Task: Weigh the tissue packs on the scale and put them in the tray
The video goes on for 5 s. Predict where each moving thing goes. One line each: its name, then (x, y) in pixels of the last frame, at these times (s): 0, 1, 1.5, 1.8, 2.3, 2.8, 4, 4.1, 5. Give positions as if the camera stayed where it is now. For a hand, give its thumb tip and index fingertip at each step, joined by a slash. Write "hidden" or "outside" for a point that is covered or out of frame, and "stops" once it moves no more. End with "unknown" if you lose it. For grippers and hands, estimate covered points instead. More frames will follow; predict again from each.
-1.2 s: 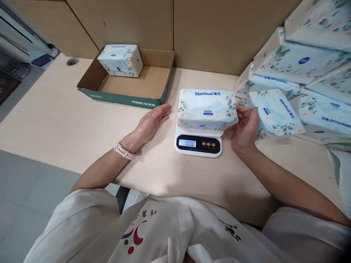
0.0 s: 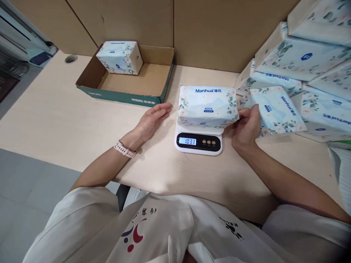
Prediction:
floral Manhua tissue pack: (208, 106) (208, 106) (207, 107) (199, 87) (144, 71) (140, 75) (150, 60) stops
floral Manhua tissue pack: (277, 110) (277, 110) (277, 110) (277, 110) (277, 110) (277, 110) (268, 114) (266, 115) (203, 103)
left hand: (167, 109)/(170, 106) (168, 109)/(170, 115) (180, 120)/(183, 109) (180, 113)/(178, 93) (132, 84)/(132, 80) (127, 90)/(124, 79) (276, 87)/(269, 87) (275, 91)/(271, 93) (166, 103)/(169, 103)
right hand: (263, 99)/(233, 120) (270, 97)/(234, 122) (251, 107)/(234, 106) (235, 98)/(223, 97) (142, 77)/(151, 69) unknown

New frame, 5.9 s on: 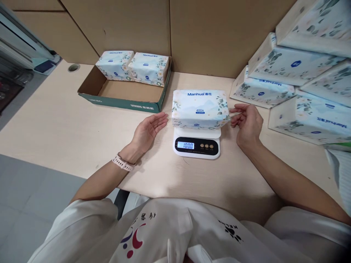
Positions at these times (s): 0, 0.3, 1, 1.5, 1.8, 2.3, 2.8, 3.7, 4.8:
floral Manhua tissue pack: (200, 109) (200, 109) (200, 109) (200, 109) (200, 109) (200, 109) (200, 109) (198, 108) (101, 81)
left hand: (156, 115)/(164, 114) (156, 114)/(164, 116) (158, 114)/(163, 117) (159, 116)/(163, 117) (159, 116)/(163, 117) (160, 116)/(163, 117) (160, 116)/(164, 118) (179, 132)/(181, 116) (125, 93)/(111, 80)
right hand: (249, 101)/(235, 108) (248, 101)/(234, 109) (253, 97)/(232, 112) (258, 97)/(232, 114) (260, 97)/(233, 115) (253, 96)/(233, 116) (250, 100)/(231, 119) (227, 111)/(216, 100) (114, 100)/(112, 84)

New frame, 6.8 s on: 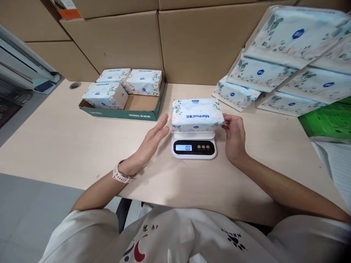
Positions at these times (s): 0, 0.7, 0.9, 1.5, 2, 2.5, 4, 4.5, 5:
floral Manhua tissue pack: (197, 115) (198, 115) (198, 115) (198, 115) (198, 115) (198, 115) (137, 98) stops
floral Manhua tissue pack: (291, 34) (291, 34) (291, 34) (291, 34) (291, 34) (291, 34) (291, 34) (291, 34) (304, 31)
left hand: (171, 126)/(172, 116) (159, 125)/(163, 122) (159, 126)/(163, 122) (161, 127)/(163, 124) (162, 128)/(164, 124) (163, 129)/(164, 124) (127, 103)/(121, 94) unknown
right hand: (232, 116)/(221, 119) (233, 117)/(222, 120) (234, 116)/(222, 120) (234, 116)/(222, 121) (234, 116)/(221, 121) (234, 116)/(222, 121) (158, 109)/(156, 99) unknown

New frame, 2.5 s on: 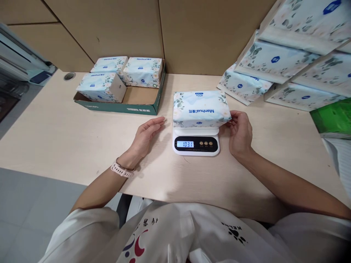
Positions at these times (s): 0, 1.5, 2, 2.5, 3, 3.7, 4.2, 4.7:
floral Manhua tissue pack: (201, 109) (135, 91) stops
floral Manhua tissue pack: (309, 20) (309, 20) (309, 20) (338, 4) (204, 98) (200, 105) stops
left hand: (163, 124)/(164, 119) (124, 97)/(117, 86) unknown
right hand: (240, 110)/(226, 116) (158, 102)/(155, 91) unknown

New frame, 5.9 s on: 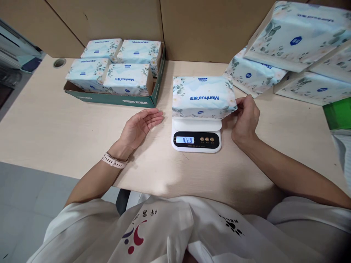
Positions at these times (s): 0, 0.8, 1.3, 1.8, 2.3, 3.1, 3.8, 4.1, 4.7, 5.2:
floral Manhua tissue pack: (203, 96) (203, 96) (203, 96) (203, 97) (139, 34) (91, 43) (67, 48) stops
floral Manhua tissue pack: (297, 38) (297, 38) (297, 38) (297, 38) (297, 38) (297, 38) (279, 39) (272, 40) (201, 95) (201, 95)
left hand: (151, 109)/(157, 111) (149, 109)/(157, 111) (151, 110)/(158, 111) (169, 123)/(178, 102) unknown
right hand: (254, 90)/(231, 107) (250, 91)/(232, 108) (250, 91)/(234, 107) (243, 109)/(227, 92) (162, 95)/(161, 55) (115, 85)/(113, 68) unknown

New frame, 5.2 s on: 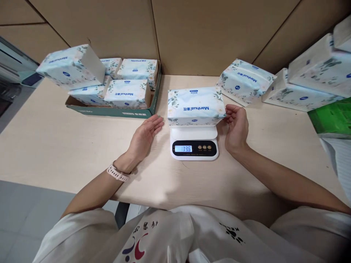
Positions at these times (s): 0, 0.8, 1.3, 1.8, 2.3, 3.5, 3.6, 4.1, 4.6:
floral Manhua tissue pack: (196, 106) (196, 106) (196, 106) (196, 106) (196, 106) (122, 79) (120, 76) stops
floral Manhua tissue pack: (246, 82) (246, 82) (246, 82) (246, 82) (246, 82) (246, 82) (246, 82) (238, 84) (236, 96)
left hand: (155, 120)/(159, 117) (155, 121)/(161, 121) (156, 121)/(161, 122) (156, 122)/(161, 122) (157, 122)/(161, 122) (105, 67)/(92, 56) (105, 70)/(85, 55) (128, 81)/(113, 58) (213, 80)/(210, 84)
right hand: (238, 107)/(224, 108) (236, 106)/(222, 110) (236, 107)/(221, 110) (235, 106)/(221, 111) (233, 105)/(222, 111) (131, 84)/(138, 64) (144, 94)/(147, 71) (236, 98)/(245, 84) (268, 96)/(255, 99)

